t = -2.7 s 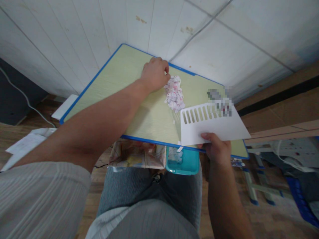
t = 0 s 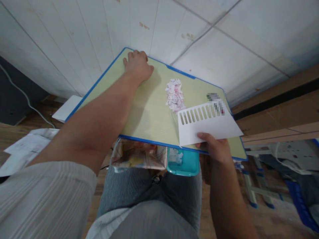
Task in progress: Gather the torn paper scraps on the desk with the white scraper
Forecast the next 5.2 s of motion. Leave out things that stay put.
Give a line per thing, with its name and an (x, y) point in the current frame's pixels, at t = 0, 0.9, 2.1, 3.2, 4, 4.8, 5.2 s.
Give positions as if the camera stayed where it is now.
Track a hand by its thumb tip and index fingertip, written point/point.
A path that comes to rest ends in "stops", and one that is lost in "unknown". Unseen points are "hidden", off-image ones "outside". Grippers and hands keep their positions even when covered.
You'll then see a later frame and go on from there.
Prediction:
white slotted plastic scraper: (207, 123) (203, 117) (192, 121) (220, 110) (213, 120) (211, 123) (213, 123)
small white paper scrap: hidden hidden hidden (184, 114) (180, 131) (181, 142) (183, 143)
left hand: (153, 69)/(149, 64) (151, 70)/(149, 65) (151, 71)/(150, 65) (152, 71)/(150, 66) (157, 74)/(154, 65) (154, 72)/(149, 66) (153, 72)/(149, 67)
right hand: (196, 133)/(201, 143) (189, 124)/(191, 137) (178, 131)/(182, 144) (205, 114)/(207, 115) (200, 128)/(202, 138) (199, 131)/(203, 139) (200, 132)/(206, 137)

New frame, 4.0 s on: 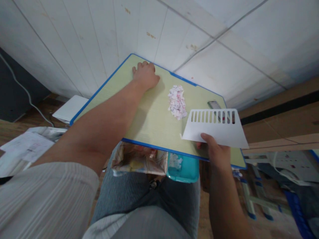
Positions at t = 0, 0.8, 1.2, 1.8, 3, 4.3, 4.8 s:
white slotted plastic scraper: (214, 127) (212, 130) (214, 130) (216, 132) (212, 114) (211, 121) (211, 122)
small white paper scrap: (181, 136) (182, 147) (184, 149) hidden hidden hidden hidden
right hand: (201, 134)/(203, 144) (200, 137)/(203, 145) (201, 138)/(206, 144) (205, 140)/(209, 142) (198, 119)/(200, 124) (198, 128)/(203, 138) (199, 129)/(202, 140)

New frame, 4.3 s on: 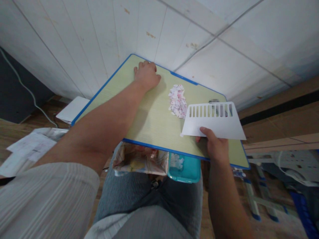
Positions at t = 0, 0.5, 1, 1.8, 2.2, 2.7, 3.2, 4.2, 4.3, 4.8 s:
white slotted plastic scraper: (212, 120) (213, 121) (211, 128) (215, 106) (216, 97) (187, 82) (187, 87) (189, 92) (193, 84) (178, 84)
small white paper scrap: (181, 135) (182, 137) (185, 149) hidden hidden hidden hidden hidden hidden hidden
left hand: (157, 77)/(156, 72) (157, 77)/(156, 73) (173, 88)/(175, 82) (170, 89)/(170, 81) (167, 89)/(169, 83) (156, 69)/(159, 66) (155, 67)/(156, 63) (151, 70)/(154, 67) (151, 70)/(153, 68) (149, 68)/(150, 67)
right hand: (199, 128)/(204, 138) (200, 129)/(203, 140) (201, 136)/(204, 144) unknown

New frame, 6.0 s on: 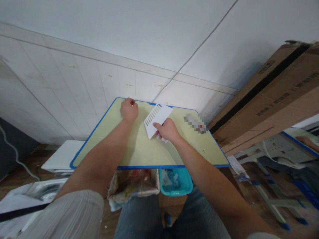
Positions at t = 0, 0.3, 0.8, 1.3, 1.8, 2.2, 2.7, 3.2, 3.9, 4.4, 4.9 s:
white slotted plastic scraper: (157, 118) (167, 118) (181, 113) (191, 128) (197, 120) (190, 119) (187, 119) (181, 116) (182, 121) (178, 131) (177, 132)
small white paper scrap: hidden hidden hidden hidden (173, 136) (173, 136) (167, 141) (166, 143) (168, 149) (173, 162) (175, 164)
left hand: (134, 105)/(135, 104) (134, 106)/(135, 104) (136, 106)/(138, 105) (138, 107)/(140, 106) (142, 109)/(144, 108) (145, 115)/(147, 110) (149, 114)/(152, 111) stops
right hand: (156, 123)/(155, 128) (165, 123)/(165, 128) (173, 120)/(176, 127) (179, 133)/(179, 141) (184, 126)/(184, 131) (178, 129)/(181, 136) (173, 135)/(177, 142) (172, 132)/(178, 139) (172, 141)/(179, 147) (176, 153)/(179, 157) (177, 154)/(181, 158)

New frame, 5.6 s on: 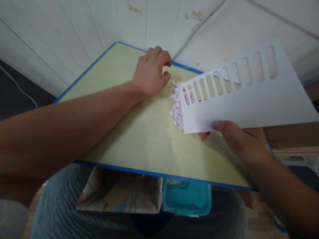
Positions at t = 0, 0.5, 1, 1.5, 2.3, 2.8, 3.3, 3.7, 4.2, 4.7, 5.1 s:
white slotted plastic scraper: (237, 94) (227, 100) (218, 111) (219, 117) (208, 130) (218, 119) (245, 94) (238, 95) (228, 103) (220, 109) (212, 123)
left hand: (163, 75)/(172, 69) (165, 77)/(171, 71) (161, 76)/(170, 69) (161, 75)/(170, 68) (160, 75)/(171, 68) (161, 76)/(170, 71) (168, 78)/(177, 69) (168, 79)/(178, 66) (161, 75)/(170, 71) (161, 75)/(171, 70) (161, 75)/(170, 68)
right hand: (204, 122)/(207, 136) (198, 125)/(200, 139) (194, 143)/(199, 156) (191, 154)/(195, 167) (185, 170)/(178, 171) (191, 156)/(194, 166) (211, 119)/(215, 133) (204, 123)/(209, 134) (198, 134)/(202, 146) (192, 141)/(197, 151) (186, 159)/(187, 164)

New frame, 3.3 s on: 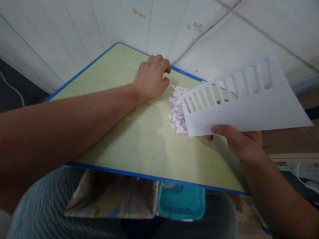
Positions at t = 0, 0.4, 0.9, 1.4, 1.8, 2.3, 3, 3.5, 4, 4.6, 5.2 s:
white slotted plastic scraper: (239, 103) (233, 104) (224, 111) (217, 116) (209, 129) (205, 132) (227, 114) (232, 110) (224, 112) (210, 124) (201, 137)
small pink paper scrap: (182, 135) (182, 135) hidden hidden hidden hidden hidden (177, 141) (171, 144) (160, 162) (146, 174)
left hand: (168, 82)/(177, 74) (168, 83)/(178, 72) (161, 79)/(170, 76) (161, 79)/(171, 74) (161, 79)/(170, 73) (162, 79)/(170, 73) (162, 79)/(170, 74) (163, 81)/(172, 76) (163, 81)/(172, 78) (165, 80)/(175, 77) (162, 79)/(171, 75)
right hand: (208, 124)/(210, 138) (201, 128)/(205, 139) (195, 139)/(198, 150) (189, 145)/(193, 155) (183, 162)/(183, 167) (180, 166)/(181, 174) (195, 139)/(198, 151) (198, 131)/(204, 143) (193, 135)/(196, 147) (183, 155)/(185, 164) (176, 176)/(162, 166)

